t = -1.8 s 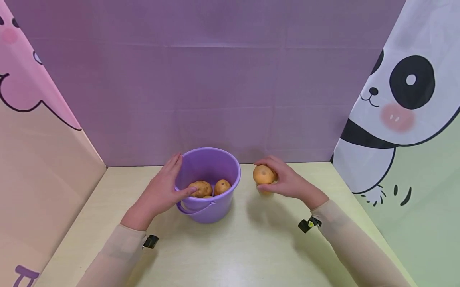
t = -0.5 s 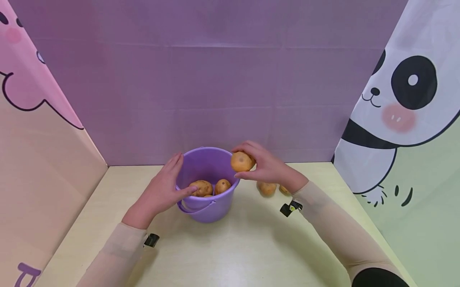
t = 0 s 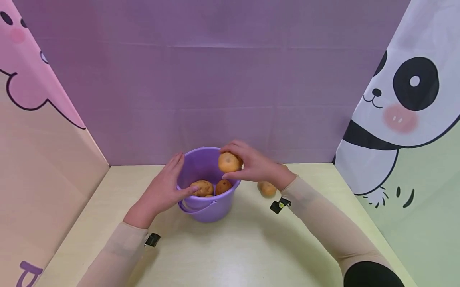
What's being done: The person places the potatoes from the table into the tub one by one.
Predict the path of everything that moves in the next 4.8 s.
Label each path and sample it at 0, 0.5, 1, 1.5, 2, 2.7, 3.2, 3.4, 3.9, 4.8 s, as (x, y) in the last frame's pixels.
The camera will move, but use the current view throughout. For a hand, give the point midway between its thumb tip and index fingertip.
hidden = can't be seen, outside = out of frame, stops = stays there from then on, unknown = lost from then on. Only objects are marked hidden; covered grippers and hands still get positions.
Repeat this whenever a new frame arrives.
round yellow potato: (229, 163) (220, 165) (212, 169) (208, 172) (206, 173) (192, 189) stops
right hand: (216, 166) (207, 169) (200, 174) (197, 176) (195, 178) (199, 176) (225, 167) (238, 167) (260, 170) (278, 173)

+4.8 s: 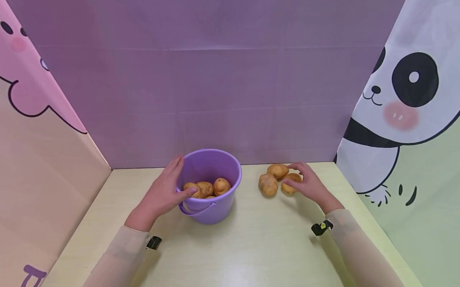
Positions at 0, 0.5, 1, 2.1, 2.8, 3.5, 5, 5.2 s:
plump oval potato: (291, 183) (291, 183) (292, 184) (288, 178) (282, 170) (271, 161) (236, 154) (231, 155)
right hand: (278, 174) (279, 174) (280, 176) (277, 176) (269, 169) (257, 160) (223, 153) (219, 154)

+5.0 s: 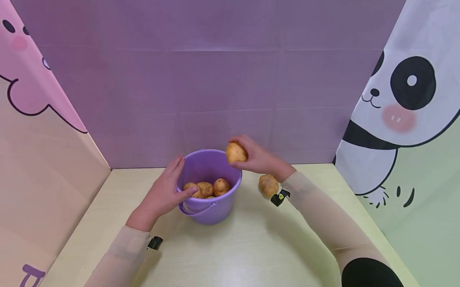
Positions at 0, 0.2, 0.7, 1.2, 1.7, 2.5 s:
plump oval potato: (236, 154) (231, 155) (220, 156) (210, 159) (204, 162) (207, 177)
right hand: (223, 153) (219, 154) (207, 156) (198, 159) (192, 162) (189, 163)

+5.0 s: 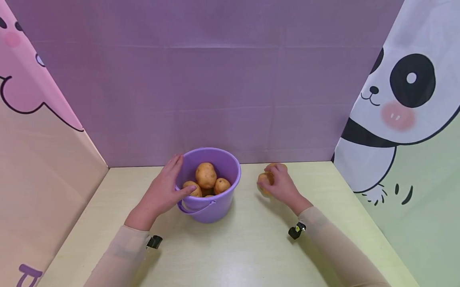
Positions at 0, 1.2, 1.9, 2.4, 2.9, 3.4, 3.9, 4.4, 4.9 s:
oblong potato with gray patch: (265, 183) (264, 185) (262, 182) (260, 176) (260, 169) (258, 164) (252, 161) (241, 161) (231, 164)
right hand: (255, 177) (254, 185) (251, 182) (249, 176) (248, 170) (245, 165) (238, 162) (228, 162) (218, 166)

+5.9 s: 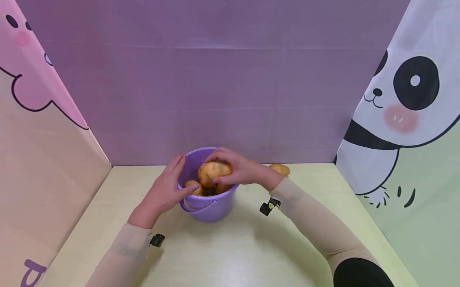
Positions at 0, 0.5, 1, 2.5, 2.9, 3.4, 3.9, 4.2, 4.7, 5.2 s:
oblong potato with gray patch: (218, 170) (214, 172) (209, 175) (209, 189) stops
right hand: (204, 172) (200, 174) (197, 176) (224, 164) (248, 159) (262, 160) (263, 165) (263, 167) stops

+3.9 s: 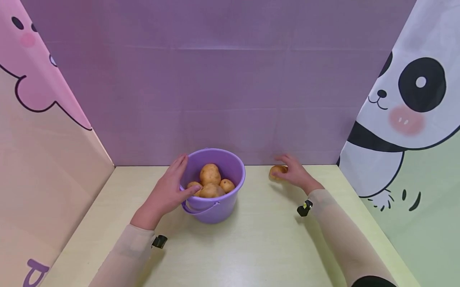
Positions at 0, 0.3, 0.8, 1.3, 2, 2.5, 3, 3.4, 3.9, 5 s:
smooth oval potato: (278, 173) (278, 173) (277, 172) (278, 172) (276, 172) (270, 165) (264, 160) (260, 158) (251, 157) (224, 159)
right hand: (266, 166) (266, 168) (265, 170) (265, 170) (264, 171) (258, 164) (251, 161) (247, 158) (238, 157) (214, 160)

